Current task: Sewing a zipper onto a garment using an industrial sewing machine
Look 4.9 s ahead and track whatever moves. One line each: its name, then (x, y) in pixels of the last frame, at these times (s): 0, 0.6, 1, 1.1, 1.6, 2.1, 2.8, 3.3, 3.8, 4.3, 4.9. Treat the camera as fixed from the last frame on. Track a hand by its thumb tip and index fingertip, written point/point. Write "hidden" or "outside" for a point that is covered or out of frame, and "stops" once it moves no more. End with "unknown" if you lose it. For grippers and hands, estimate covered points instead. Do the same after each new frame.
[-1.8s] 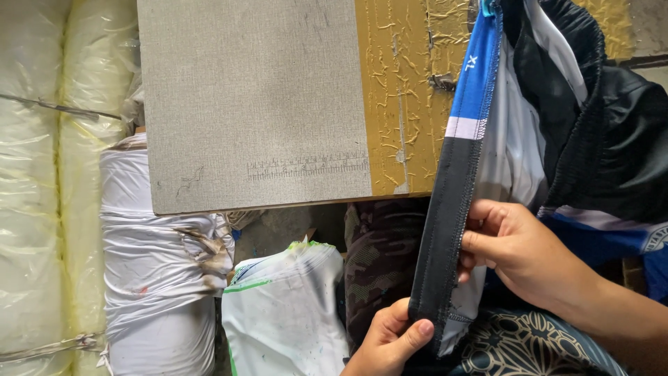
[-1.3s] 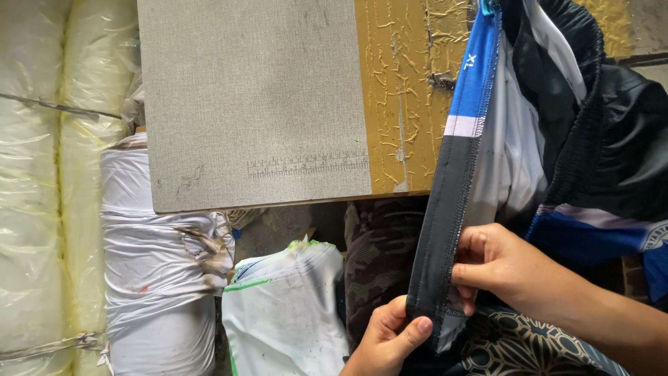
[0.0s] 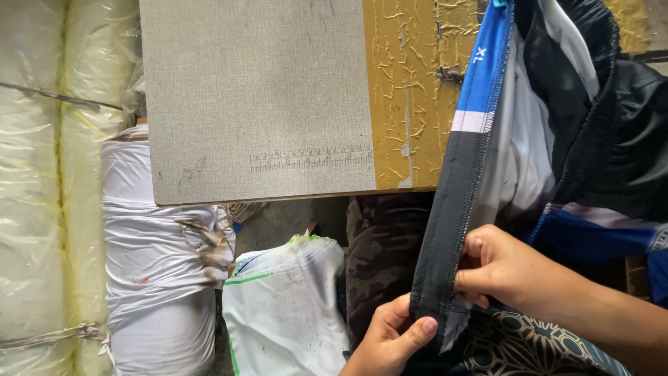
black, blue and white shorts: (543, 142) (542, 143) (547, 146) (547, 148) (549, 151) (546, 150) (548, 153) (551, 144) (570, 123) (592, 105) (581, 124)
small metal blade: hidden hidden hidden hidden hidden hidden hidden (458, 264) (477, 223) (541, 142) (511, 221)
left hand: (434, 321)/(442, 320) (435, 325)/(450, 311) (457, 352)/(443, 340) (456, 352)/(442, 341) (449, 353)/(445, 344) (447, 351)/(445, 340) (444, 348)/(449, 331) (430, 290)/(429, 281) (465, 222)/(459, 218) (465, 162)/(438, 141) (466, 236)/(440, 215)
right hand: (435, 287)/(437, 295) (442, 290)/(435, 293) (454, 292)/(438, 292) (460, 293)/(445, 294) (463, 300)/(458, 306) (466, 308)/(470, 310) (458, 305)/(460, 307) (466, 273)/(465, 267) (486, 227)/(483, 218) (549, 153)/(551, 137) (521, 229)/(515, 226)

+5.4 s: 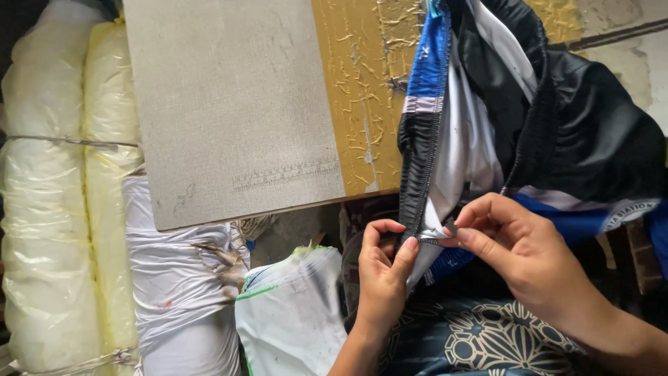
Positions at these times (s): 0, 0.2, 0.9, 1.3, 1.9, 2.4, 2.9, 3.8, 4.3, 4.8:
black, blue and white shorts: (517, 131) (519, 132) (518, 133) (516, 133) (503, 139) stops
small metal blade: (452, 228) (452, 247) (462, 255) (459, 233) (451, 270) (450, 277) (447, 278) (449, 291) (444, 286) (448, 298)
left hand: (413, 239)/(401, 232) (422, 241)/(408, 241) (435, 248)/(416, 244) (420, 253)/(391, 230) (416, 287)/(415, 292) (427, 299)/(419, 299) (427, 297)/(422, 290) (428, 292)/(429, 279) (419, 290)/(423, 278) (423, 290)/(427, 283)
right hand: (458, 234)/(457, 230) (465, 254)/(458, 247) (475, 261)/(466, 255) (468, 240)/(463, 235) (461, 277)/(456, 268) (458, 280)/(453, 272) (451, 283)/(452, 275) (446, 283)/(455, 277) (446, 291)/(452, 288) (445, 292)/(454, 285)

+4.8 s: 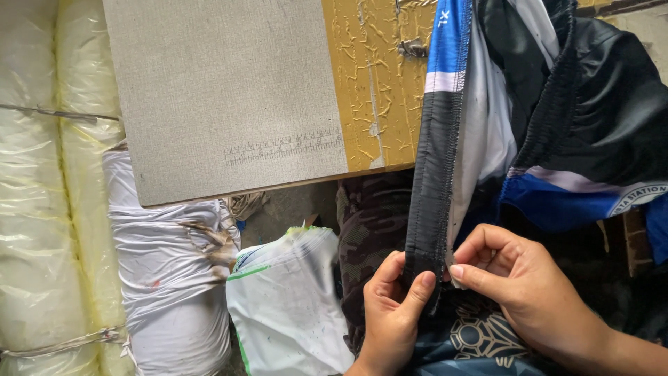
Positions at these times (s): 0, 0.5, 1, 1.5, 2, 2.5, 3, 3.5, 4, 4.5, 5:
small metal blade: (454, 279) (457, 276) (459, 277) (459, 278) (463, 282) (465, 278) (464, 276) (473, 278) (470, 272) (468, 277) (469, 282)
left hand: (431, 271)/(435, 263) (434, 272)/(432, 269) (434, 274)/(431, 273) (435, 274)/(431, 270) (436, 276)/(437, 272) (437, 277)/(439, 272) (437, 280)/(436, 271) (433, 279)/(436, 269) (437, 282)/(434, 268) stops
right hand: (451, 273)/(461, 266) (451, 260)/(457, 268) (450, 261)/(452, 268) (448, 260)/(453, 268) (451, 266)/(457, 271) (456, 265)/(459, 269) (458, 265)/(461, 268) (465, 262)/(467, 266) (461, 252)/(461, 261) (459, 262)/(460, 267) (457, 265)/(458, 272)

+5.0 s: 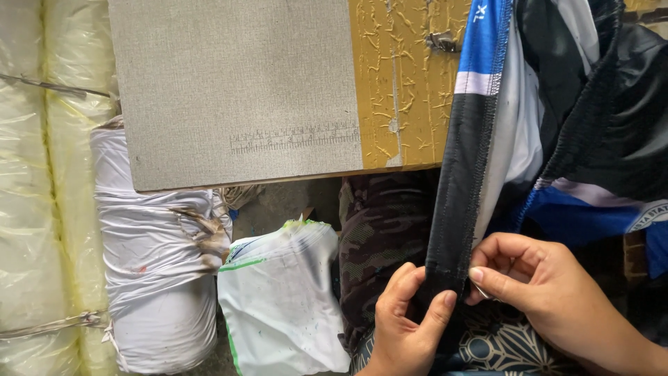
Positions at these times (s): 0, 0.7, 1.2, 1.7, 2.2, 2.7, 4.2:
black, blue and white shorts: (547, 120) (545, 118) (539, 122) (535, 124) (535, 124) (539, 126) (592, 80)
small metal blade: (481, 291) (477, 294) (467, 290) (473, 299) (472, 302) (468, 303) hidden
left hand: (451, 293)/(446, 276) (451, 293)/(447, 275) (454, 292)/(435, 277) (449, 293)/(447, 282) (451, 295)/(451, 286) (457, 293)/(444, 280) (501, 184)/(487, 200)
right hand: (469, 274)/(470, 281) (468, 278)/(470, 284) (459, 271)/(460, 275) (463, 280)/(466, 286) (463, 286)/(468, 294) (462, 286)/(466, 291) (546, 203)/(543, 202)

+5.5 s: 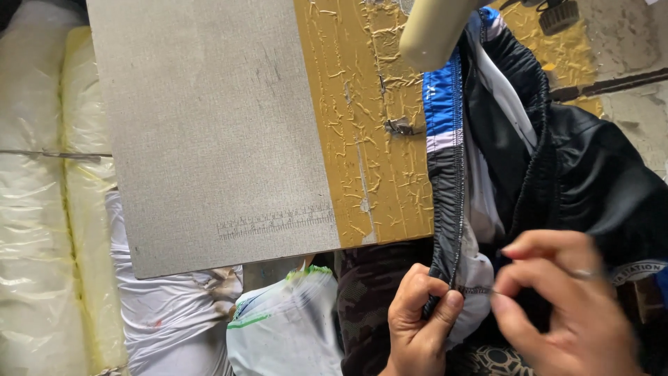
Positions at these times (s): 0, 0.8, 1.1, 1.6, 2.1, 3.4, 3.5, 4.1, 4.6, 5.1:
right hand: (500, 294)/(500, 295) (479, 306)/(481, 310) (470, 300)/(475, 304) (468, 297)/(474, 304) (467, 300)/(475, 306) (471, 296)/(480, 305) (470, 294)/(481, 306) (466, 290)/(473, 296) (473, 289)/(484, 295) (481, 288)/(489, 297)

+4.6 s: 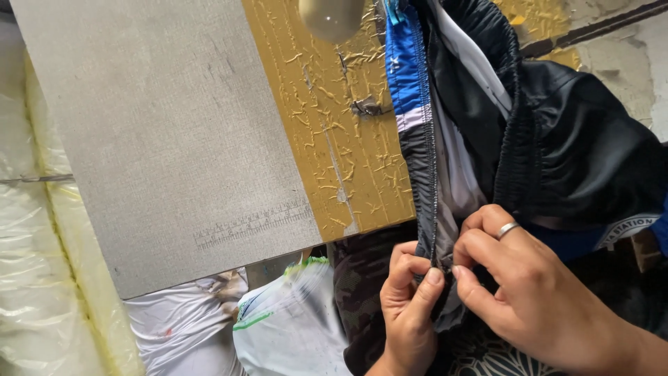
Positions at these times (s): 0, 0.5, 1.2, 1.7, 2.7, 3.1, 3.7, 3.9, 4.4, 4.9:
black, blue and white shorts: (509, 141) (511, 139) (505, 145) (493, 156) (486, 159) (481, 164) (479, 170) (481, 172) (479, 174) (486, 176)
small metal blade: hidden hidden hidden (463, 310) (459, 326) (461, 328) (460, 352) (462, 350) (469, 358) (472, 350)
left hand: (437, 273)/(439, 281) (439, 273)/(439, 284) (446, 330)/(444, 315) (442, 354)/(431, 353) (442, 364)/(432, 357) outside outside outside outside outside
right hand: (459, 270)/(470, 276) (467, 268)/(476, 276) (463, 286)/(473, 297) (473, 315)/(464, 308) (465, 323)/(460, 327) (471, 336)/(465, 328) (463, 347)/(466, 351) (461, 347)/(466, 350) (472, 354)/(475, 358) (479, 353)/(479, 351)

